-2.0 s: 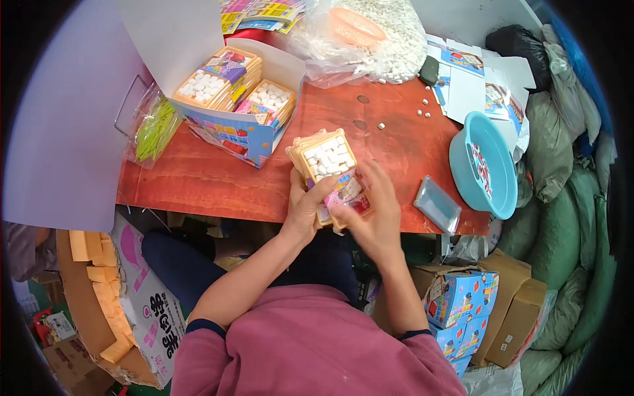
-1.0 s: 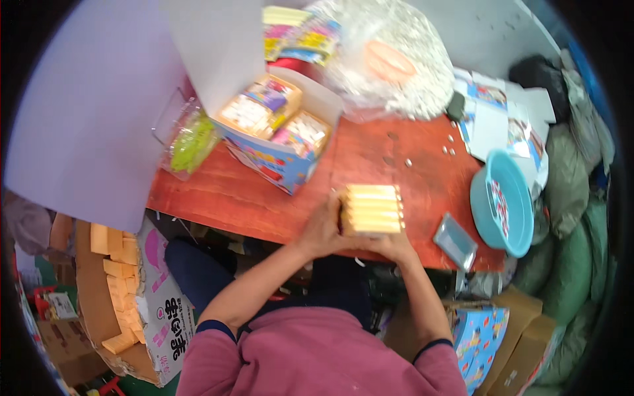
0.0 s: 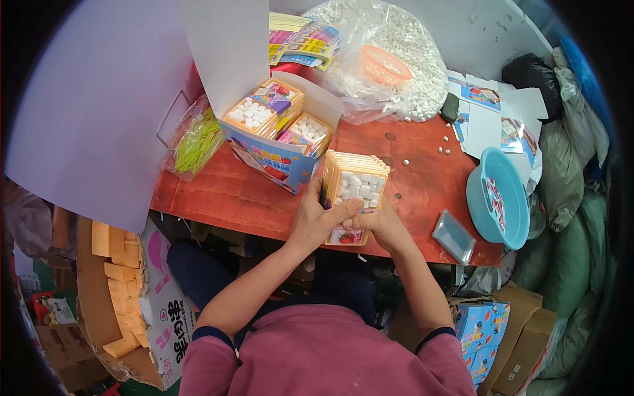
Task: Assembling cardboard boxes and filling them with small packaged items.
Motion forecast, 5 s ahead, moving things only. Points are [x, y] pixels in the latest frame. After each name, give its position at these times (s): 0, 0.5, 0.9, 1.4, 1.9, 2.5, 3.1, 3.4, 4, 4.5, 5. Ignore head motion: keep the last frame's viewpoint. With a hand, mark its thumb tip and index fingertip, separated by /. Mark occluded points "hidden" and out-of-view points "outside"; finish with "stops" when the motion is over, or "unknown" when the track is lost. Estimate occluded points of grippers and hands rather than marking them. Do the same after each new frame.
stack of orange marshmallow packs: [354, 194] [354, 193] [350, 186] [371, 175] [400, 136] [317, 116] [301, 122] [301, 125] [301, 126] [302, 121] [295, 116]
left hand: [356, 202]/[334, 176] [359, 204]/[334, 180] [361, 192]/[343, 164] [372, 184]/[361, 168] [323, 205]/[305, 170] [276, 141]/[257, 105] [271, 136]/[247, 107] [269, 135]/[246, 107] [270, 134]/[245, 106] [301, 138]/[297, 121] [306, 131]/[295, 120]
right hand: [346, 224]/[343, 183] [348, 224]/[344, 184] [356, 209]/[377, 165] [374, 203]/[366, 182] [416, 149]/[410, 123] [325, 119]/[338, 98] [302, 121]/[303, 117] [300, 123]/[299, 120] [302, 120]/[297, 126] [297, 128]/[314, 157] [313, 135]/[307, 115]

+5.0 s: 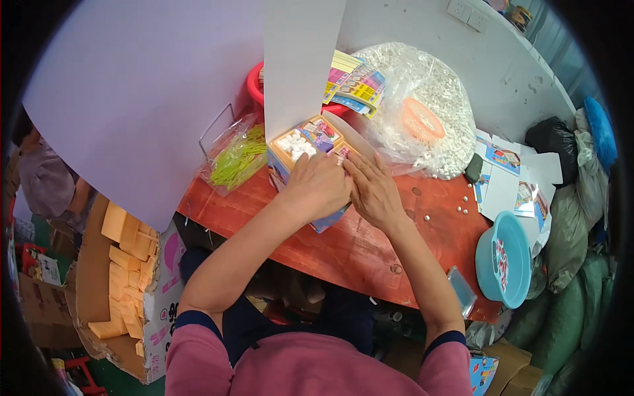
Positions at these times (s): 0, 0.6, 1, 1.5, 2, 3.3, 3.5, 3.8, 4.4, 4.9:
stack of orange marshmallow packs: [340, 161] [336, 183] stops
blue printed cardboard display box: [317, 171] [320, 175] [320, 177] [323, 178] [322, 180] [321, 178] [315, 177] [315, 177] [317, 183] [316, 184]
left hand: [345, 175]/[334, 162] [341, 171]/[321, 139] [342, 172]/[321, 141] unknown
right hand: [349, 180]/[347, 160] [356, 116]/[343, 120] [322, 119]/[311, 127] [323, 128]/[324, 129] [333, 134]/[328, 124] [325, 133]/[318, 132] [344, 146]/[334, 144] [351, 152]/[342, 154] [340, 148]/[334, 141] [325, 147]/[322, 126]

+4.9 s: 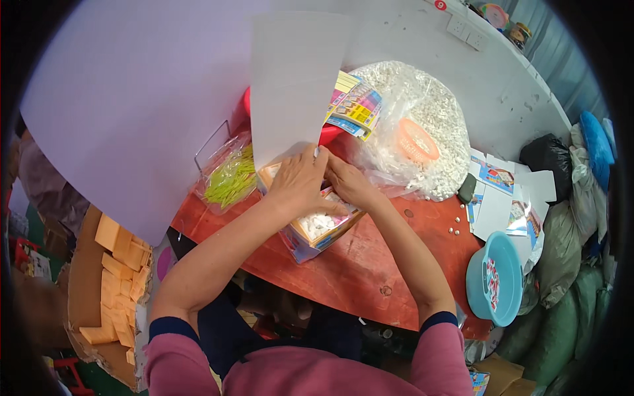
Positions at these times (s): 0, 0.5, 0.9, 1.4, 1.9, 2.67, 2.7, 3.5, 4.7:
blue printed cardboard display box: [311, 205] [302, 203] [310, 205] [310, 204] [313, 204] [309, 206] [306, 206] [316, 208] [325, 218]
left hand: [342, 211]/[320, 152] [273, 188]/[275, 181] [276, 190]/[277, 183] [289, 188]/[286, 177] [290, 189]/[285, 174] [309, 204]/[297, 175] [307, 206]/[296, 176] [324, 213]/[316, 182] [290, 218]/[292, 217]
right hand: [322, 168]/[320, 146] [315, 208]/[317, 200] [308, 223]/[311, 223] [320, 215]/[324, 214] [319, 226]/[315, 220] [331, 219]/[329, 208] [338, 209]/[337, 197] [354, 101]/[343, 101] [357, 159]/[353, 153]

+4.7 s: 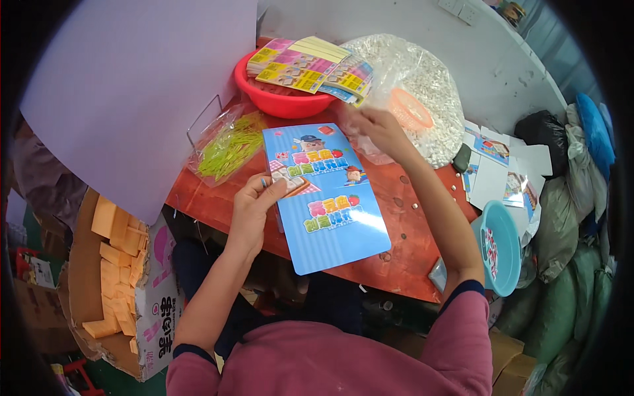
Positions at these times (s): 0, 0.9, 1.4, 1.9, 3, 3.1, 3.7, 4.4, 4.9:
left hand: [282, 182]/[284, 182] [276, 182]/[276, 181] [292, 206]/[274, 157] [294, 180]/[284, 146] [288, 198]/[275, 143] [289, 198]/[277, 144] [286, 207]/[277, 160] [282, 209]/[285, 186] [275, 212]/[280, 192]
right hand: [347, 125]/[343, 119] [350, 165]/[339, 163] [356, 230]/[347, 165] [353, 174]/[353, 139] [352, 186]/[354, 144] [353, 186]/[355, 144] [348, 192]/[348, 154] [353, 205]/[350, 182] [352, 217]/[350, 191]

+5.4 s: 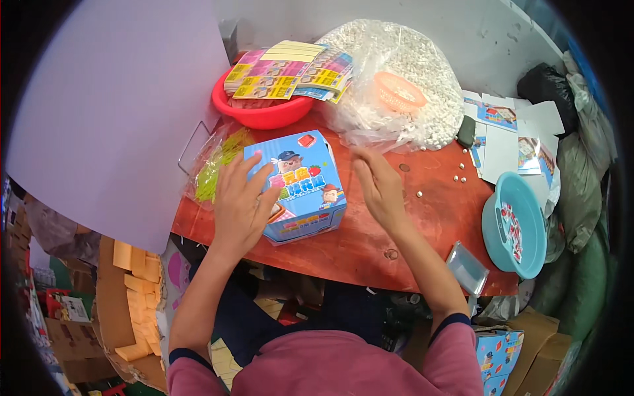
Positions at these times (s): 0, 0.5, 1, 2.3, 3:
blue printed cardboard display box: [294, 188] [292, 185] [290, 186] [292, 187] [343, 216]
left hand: [275, 193]/[267, 165] [274, 171]/[273, 155] [284, 182]/[277, 161] [288, 197]/[275, 163] [288, 220]/[300, 207]
right hand: [350, 171]/[352, 151] [328, 163]/[321, 147] [319, 162]/[309, 145] [304, 187]/[299, 155] [387, 255]/[378, 220]

